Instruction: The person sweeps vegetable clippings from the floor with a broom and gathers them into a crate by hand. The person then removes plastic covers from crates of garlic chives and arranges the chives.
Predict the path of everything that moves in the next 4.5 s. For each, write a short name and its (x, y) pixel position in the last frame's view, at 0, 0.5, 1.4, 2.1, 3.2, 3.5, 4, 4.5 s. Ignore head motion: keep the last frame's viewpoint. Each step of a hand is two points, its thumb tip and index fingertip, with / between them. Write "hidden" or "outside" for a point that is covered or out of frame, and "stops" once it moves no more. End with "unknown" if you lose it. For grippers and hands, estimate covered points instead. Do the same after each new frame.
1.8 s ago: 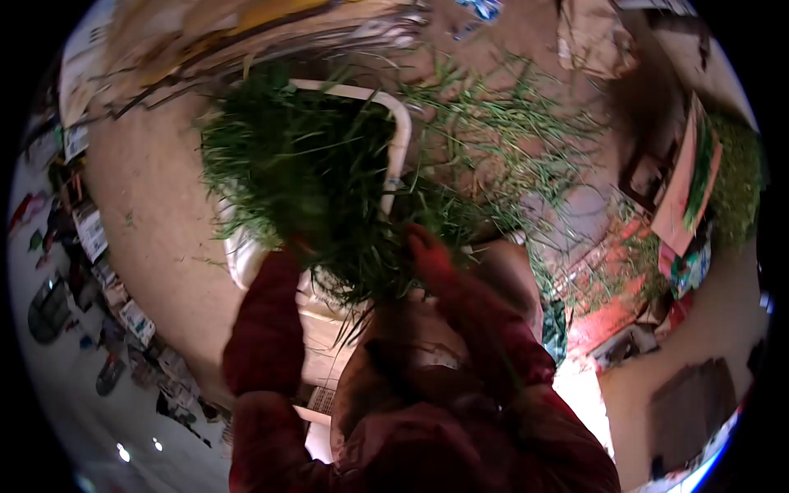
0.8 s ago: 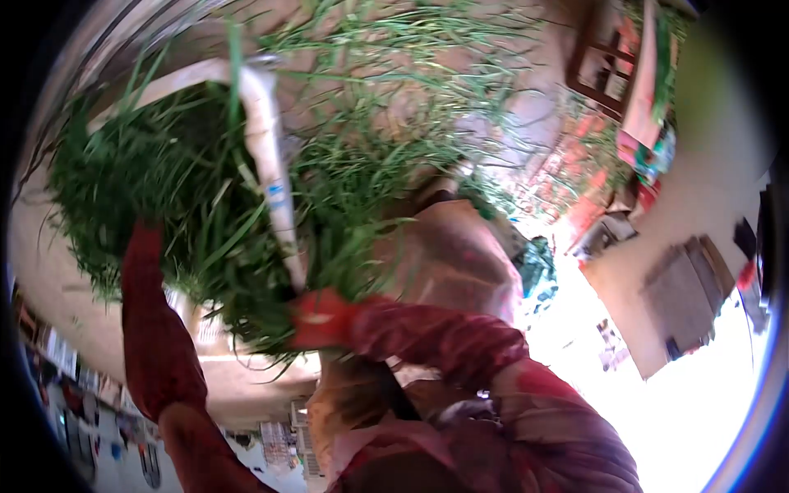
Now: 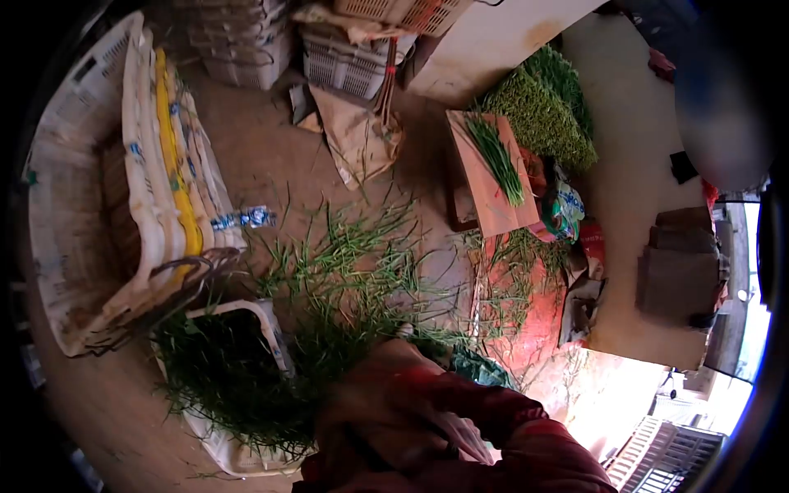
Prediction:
straw broom with red bindings: hidden outside outside outside (549, 153) (572, 277) (598, 288) (550, 294)
left hand: (314, 457)/(307, 453) (382, 379)/(381, 375) (245, 250)/(244, 251) (228, 232)/(240, 238) (332, 126)/(331, 135) (330, 161)/(321, 171) (339, 202)/(336, 209) (465, 273)/(453, 280)
right hand: (392, 383)/(390, 378) (507, 377)/(501, 381) outside (437, 60)/(443, 58) (549, 251)/(539, 264) (541, 344)/(536, 346) (579, 310)/(578, 312) (559, 335)/(554, 334)

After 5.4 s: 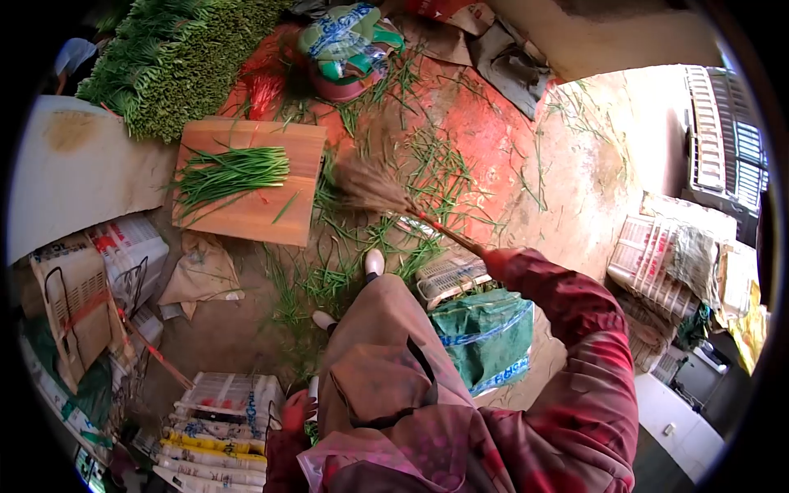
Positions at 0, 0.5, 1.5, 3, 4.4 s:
straw broom with red bindings: (412, 210) (467, 210) (430, 254) (346, 351) (389, 395)
left hand: (302, 396)/(306, 391) (291, 375)/(294, 373) (303, 361)/(305, 357) (282, 429)/(285, 423) (272, 416)/(272, 408)
right hand: (484, 251)/(486, 256) (479, 277)/(478, 276) (508, 337)/(501, 320) (395, 389)/(394, 379) (415, 438)/(415, 426)

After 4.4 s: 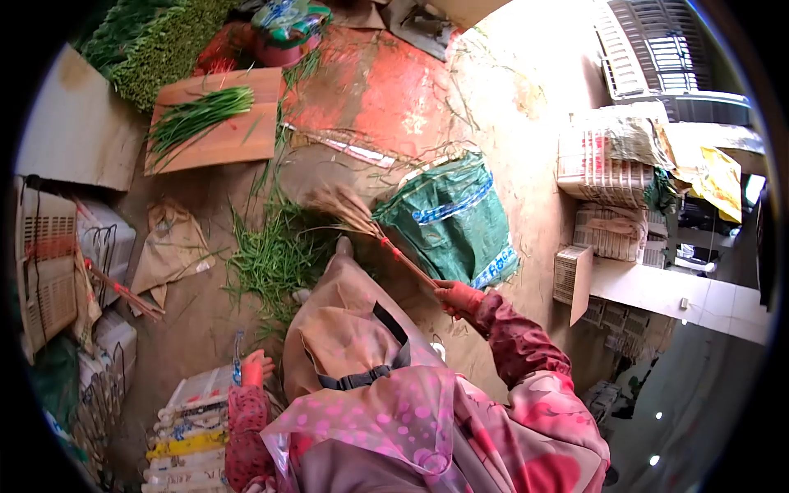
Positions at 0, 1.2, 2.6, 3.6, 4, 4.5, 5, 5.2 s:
straw broom with red bindings: (383, 239) (490, 113) (515, 116) (529, 50) (533, 37) (554, 58) (555, 67) (567, 67)
left hand: (260, 355)/(259, 350) (255, 195)/(254, 204) (414, 28)/(405, 33) (444, 1)/(441, 7) (488, 5)/(479, 6) (493, 9)/(487, 10) (517, 18)/(512, 19) (518, 19)/(512, 20)
right hand: (431, 290)/(425, 284) (496, 153)/(490, 153) (512, 128)/(506, 130) (529, 55)/(523, 58) (531, 43)/(525, 44) (550, 55)/(545, 59) (552, 59)/(548, 64) (562, 58)/(558, 62)

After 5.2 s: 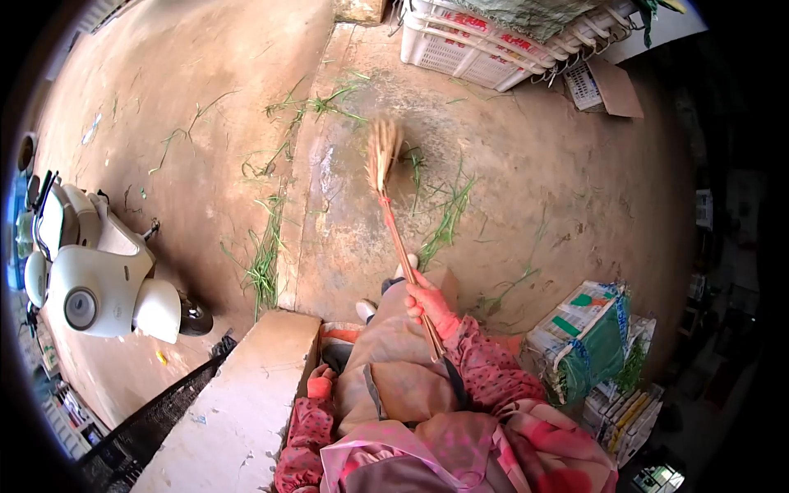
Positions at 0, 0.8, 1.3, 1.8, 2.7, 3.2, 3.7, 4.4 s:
straw broom with red bindings: (387, 207) (506, 242) (462, 288) (446, 310) (509, 282) (585, 250) (599, 260) (611, 279)
left hand: (329, 369)/(327, 364) (326, 272)/(324, 272) (317, 191)/(314, 192) (361, 197)/(356, 198) (422, 211)/(417, 208) (453, 161)/(447, 156) (495, 120)/(486, 121) (591, 151)/(581, 148)
right hand: (409, 284)/(407, 269) (504, 304)/(497, 299) (441, 341)/(440, 333) (414, 377)/(414, 363) (475, 326)/(482, 316) (557, 284)/(555, 281) (583, 267)/(578, 266) (602, 289)/(595, 287)

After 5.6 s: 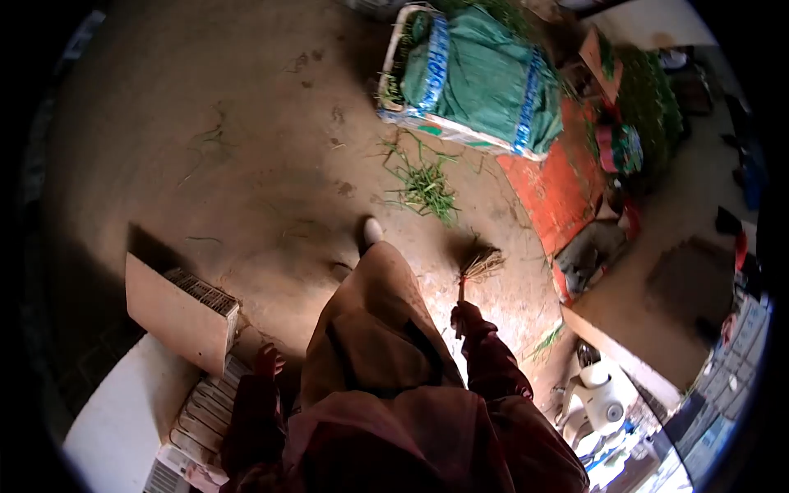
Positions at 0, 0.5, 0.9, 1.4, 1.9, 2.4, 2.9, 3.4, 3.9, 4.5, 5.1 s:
straw broom with red bindings: (464, 279) (309, 168) (307, 196) (308, 175) (179, 150) (205, 127) (269, 67) outside outside outside outside
left hand: (274, 349)/(272, 343) (287, 359)/(291, 355) (300, 364)/(302, 359) (284, 354)/(282, 349) (228, 316)/(225, 312) (172, 298)/(175, 299) (145, 224)/(148, 225) (150, 103)/(155, 108) (162, 48)/(166, 52) outside outside
right hand: (459, 299)/(456, 307) (322, 209)/(325, 213) (368, 260)/(365, 244) (368, 203)/(365, 198) (222, 182)/(226, 175) (224, 154)/(233, 151) (268, 111)/(278, 112) (319, 3)/(316, 4) outside outside outside

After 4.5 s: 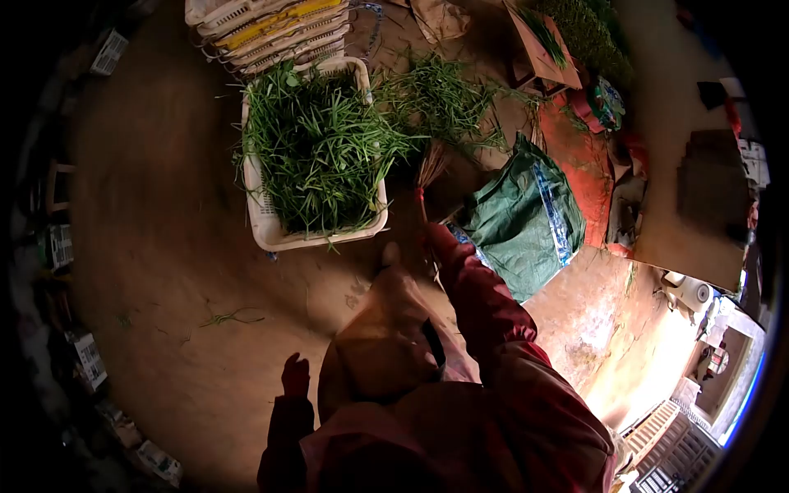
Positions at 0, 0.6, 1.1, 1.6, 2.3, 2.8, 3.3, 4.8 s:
straw broom with red bindings: (420, 191) (452, 198) (442, 194) (442, 196) (542, 107) (526, 103) (595, 140) (606, 165)
bunch of green vegetable clippings: (318, 150) (344, 136) (304, 154) (320, 115) (320, 115) (320, 115) (320, 115) hidden
left hand: (311, 346)/(304, 335) (404, 145)/(405, 118) (335, 203)/(331, 191) (334, 212)/(329, 199) (275, 248)/(271, 252) (418, 138)/(413, 144) (437, 96)/(431, 98) (601, 94)/(591, 92)
right hand: (424, 230)/(422, 238) (452, 260)/(453, 257) (444, 252)/(447, 254) (453, 267)/(458, 265) (539, 134)/(536, 136) (559, 134)/(557, 154) (596, 176)/(595, 182) (619, 153)/(614, 156)

